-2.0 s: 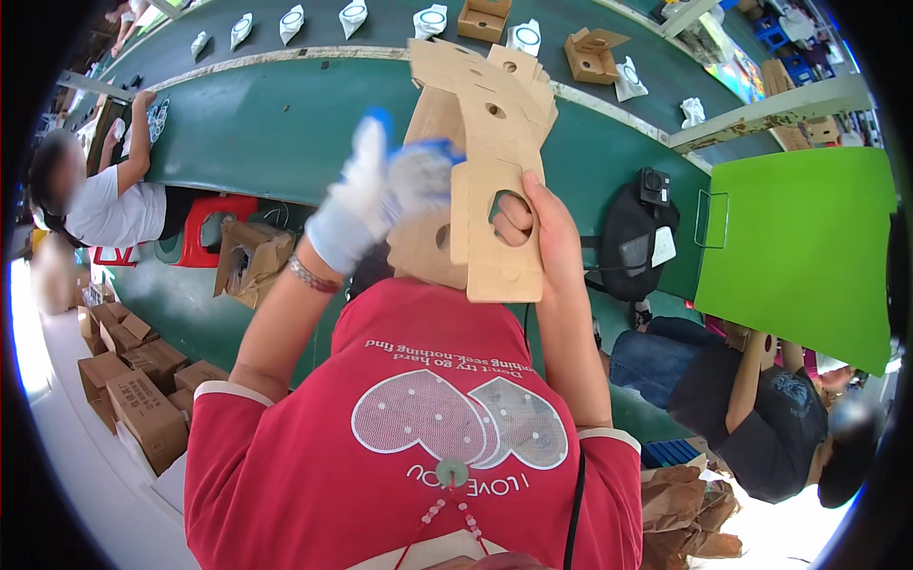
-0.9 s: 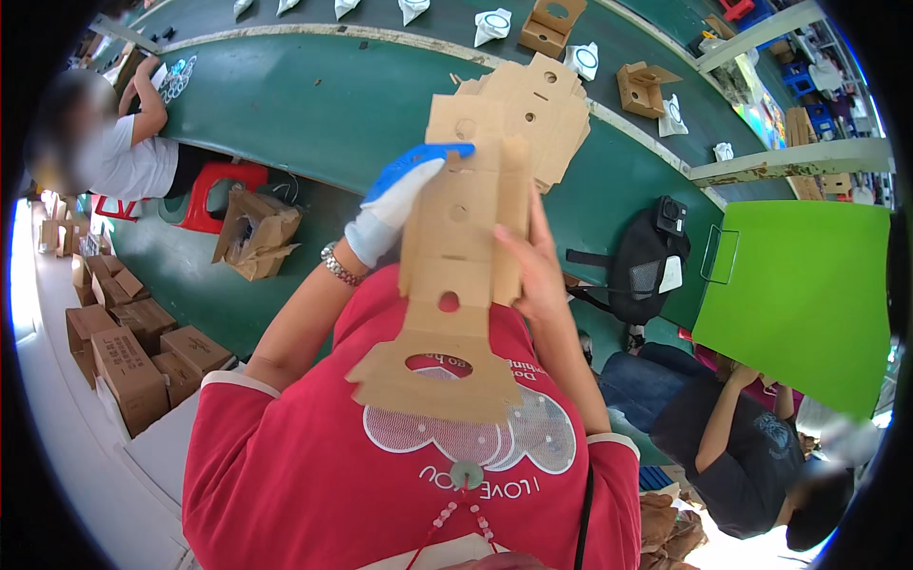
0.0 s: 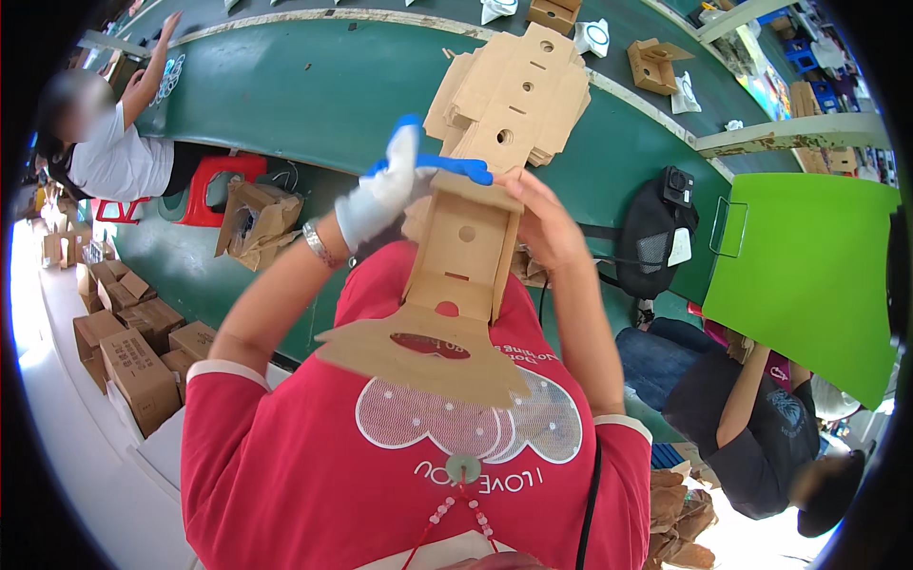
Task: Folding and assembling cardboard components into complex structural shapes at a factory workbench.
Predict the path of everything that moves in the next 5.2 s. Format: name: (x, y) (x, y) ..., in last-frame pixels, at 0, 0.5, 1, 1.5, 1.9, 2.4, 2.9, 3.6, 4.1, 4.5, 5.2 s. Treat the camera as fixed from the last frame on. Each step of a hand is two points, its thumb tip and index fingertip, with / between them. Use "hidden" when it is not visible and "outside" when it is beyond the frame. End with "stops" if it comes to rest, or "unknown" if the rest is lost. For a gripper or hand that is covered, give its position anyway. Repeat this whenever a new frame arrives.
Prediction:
die-cut brown cardboard box blank: (456, 278) (462, 294) (407, 107) (463, 140) (452, 218) (476, 178) (470, 233) (471, 157) (469, 158) (487, 165) (484, 178)
left hand: (438, 143)/(472, 165) (477, 183)/(470, 174) (475, 208)/(474, 140) (448, 165)/(471, 137) (419, 212)/(425, 178) (443, 166)/(427, 131) (446, 174)/(463, 173) (447, 207)/(420, 126) (485, 188)/(460, 125) (485, 197)/(477, 123) (461, 175)/(493, 143)
right hand: (512, 178)/(492, 175) (493, 193)/(500, 187) (489, 161)/(486, 163) (504, 227)/(534, 168) (491, 207)/(475, 189) (500, 164)/(511, 160) (512, 185)/(504, 197) (500, 158)/(516, 167) (503, 159)/(520, 159) (502, 155)/(518, 150) (483, 167)/(502, 165)

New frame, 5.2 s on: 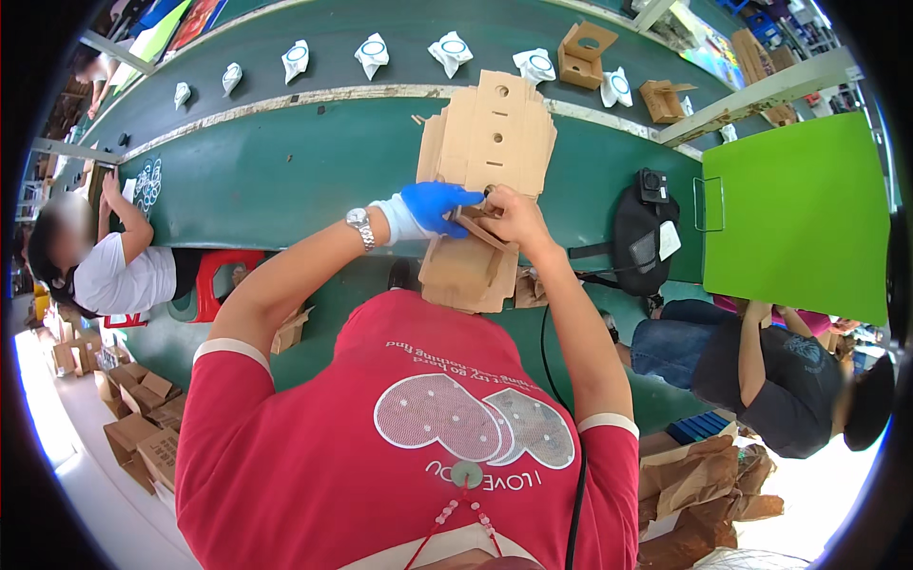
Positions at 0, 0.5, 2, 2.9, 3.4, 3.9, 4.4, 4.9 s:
die-cut brown cardboard box blank: (482, 232) (494, 236) (507, 176) (420, 297) (402, 302) (404, 323) (416, 330) (479, 185)
left hand: (462, 236)/(483, 199) (476, 221)/(475, 206) (453, 238)/(457, 215) (388, 246)/(394, 203) (363, 229)/(406, 232) (396, 283)/(413, 257) (393, 276)/(394, 264) (447, 262)/(441, 154)
right hand: (478, 222)/(495, 216) (516, 235)/(524, 204) (542, 180)/(569, 173) (443, 270)/(497, 219) (424, 323)/(420, 271) (449, 305)/(426, 296) (444, 273)/(438, 257) (457, 205)/(455, 193)

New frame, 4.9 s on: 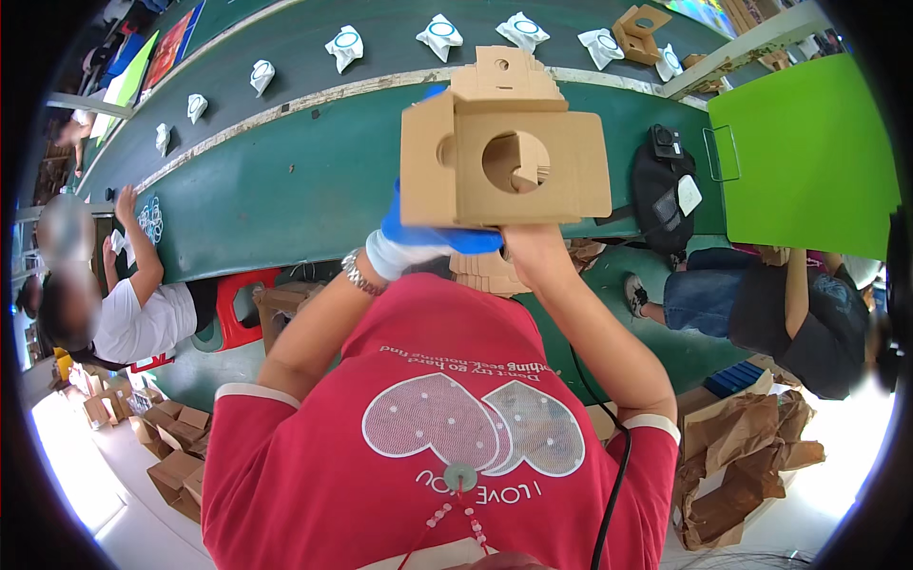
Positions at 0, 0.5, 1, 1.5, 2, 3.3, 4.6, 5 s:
die-cut brown cardboard box blank: (499, 164) (493, 161) (525, 143) outside (610, 37) stops
die-cut brown cardboard box blank: (504, 71) (504, 71) (504, 71) (504, 71) (504, 71) (554, 159) (499, 183) (547, 253)
left hand: (484, 249)/(456, 138) (475, 213)/(475, 194) (447, 179)/(464, 169) (358, 206)/(407, 200) (397, 246)/(420, 240) (511, 210)/(519, 218) (330, 166)/(390, 121) (492, 189)/(502, 184)
right hand: (482, 188)/(476, 177) (481, 244)/(542, 148) (504, 207)/(556, 157) (494, 44)/(541, 31) (533, 59)/(564, 50) (537, 211)/(537, 207) (557, 231)/(516, 245) (592, 109)/(537, 111)

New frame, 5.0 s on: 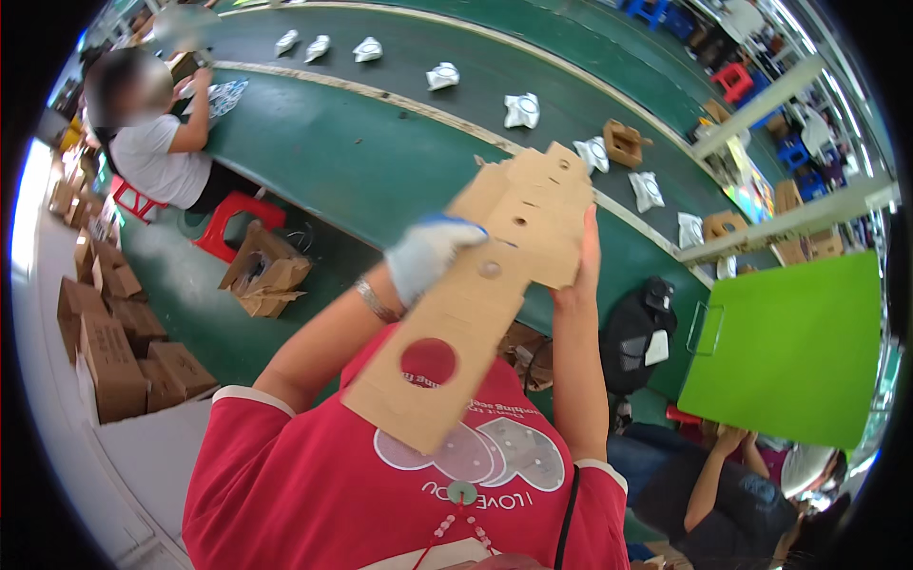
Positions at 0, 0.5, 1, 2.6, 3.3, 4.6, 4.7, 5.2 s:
die-cut brown cardboard box blank: (488, 278) (366, 303) (439, 338) (478, 171) (393, 231) (396, 296) (391, 300) (455, 234)
left hand: (480, 226)/(491, 231) (449, 237)/(463, 211) (481, 243)/(467, 210) (452, 225)/(468, 201) (424, 263)/(435, 241) (453, 273)/(462, 250) (455, 282)/(459, 273) (422, 275)/(419, 214)
right hand: (596, 212)/(554, 199) (484, 269)/(483, 243) (543, 259)/(520, 250) (491, 272)/(522, 235) (499, 283)/(475, 270) (466, 292)/(485, 273) (465, 293)/(483, 271) (506, 248)/(517, 250)

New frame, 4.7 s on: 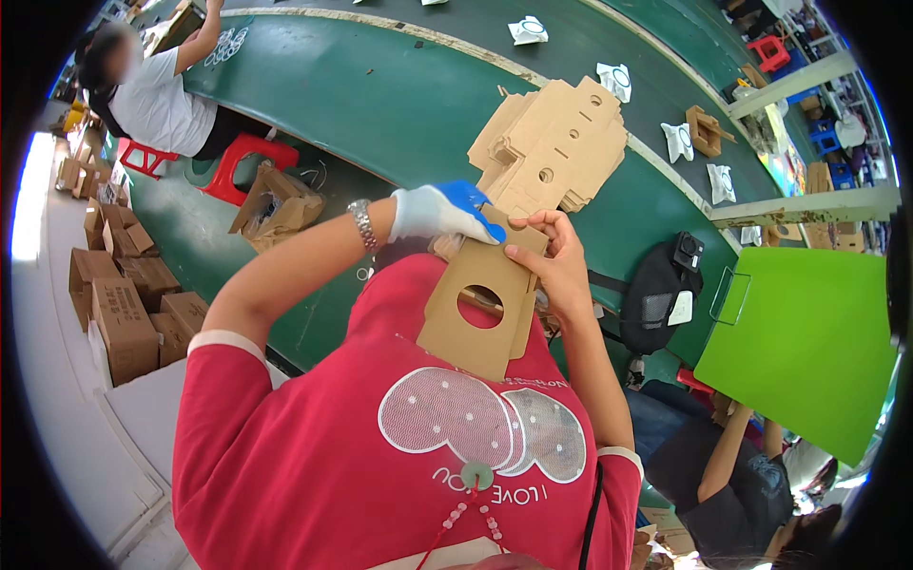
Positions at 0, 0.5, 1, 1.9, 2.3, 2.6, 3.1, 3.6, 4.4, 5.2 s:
die-cut brown cardboard box blank: (482, 296) (514, 193) (549, 178) (520, 179) (501, 159) (489, 159) (489, 164) (496, 174) (521, 154) (629, 75)
die-cut brown cardboard box blank: (558, 154) (558, 154) (558, 154) (558, 154) (558, 154) (558, 154) (558, 154) (558, 154) (558, 154) (548, 183)
left hand: (501, 231)/(503, 219) (462, 219)/(459, 152) (544, 226)/(552, 143) (491, 217)/(520, 164) (484, 214)/(499, 176) (498, 198)/(512, 173) (503, 206)/(514, 171) (494, 203)/(518, 183) (495, 197)/(503, 170) (491, 121)/(490, 123)
right hand: (512, 244)/(531, 220) (549, 193)/(559, 195) (548, 198)/(560, 206) (514, 199)/(527, 200) (515, 186)/(510, 178) (507, 191)/(511, 173) (511, 202)/(517, 190) (531, 236)/(544, 211) (550, 208)/(558, 202) (509, 254)/(545, 258)

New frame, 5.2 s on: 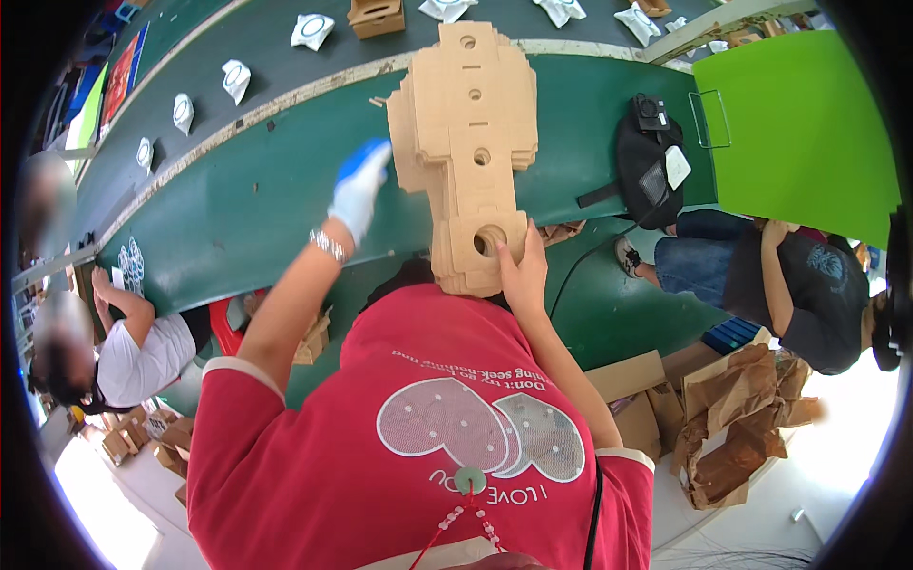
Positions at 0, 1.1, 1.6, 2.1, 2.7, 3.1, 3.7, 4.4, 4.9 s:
die-cut brown cardboard box blank: (479, 157) (491, 158) (503, 160) (477, 211) (486, 260) (501, 272) (516, 286) (426, 186) (453, 195)
left hand: (384, 149)/(386, 144) (504, 228)/(486, 225) (374, 191)/(417, 158) (439, 192)/(436, 167) (447, 219)/(450, 194) (442, 212)/(410, 171) (501, 255)/(486, 220) (491, 249)/(474, 187) (468, 237)/(462, 196)
right hand: (497, 247)/(529, 221) (518, 222)/(520, 213) (537, 175)/(525, 214) (543, 105)/(496, 104) (513, 196)/(490, 191) (530, 179)/(505, 167) (517, 250)/(513, 227) (523, 175)/(521, 182) (513, 276)/(536, 191)

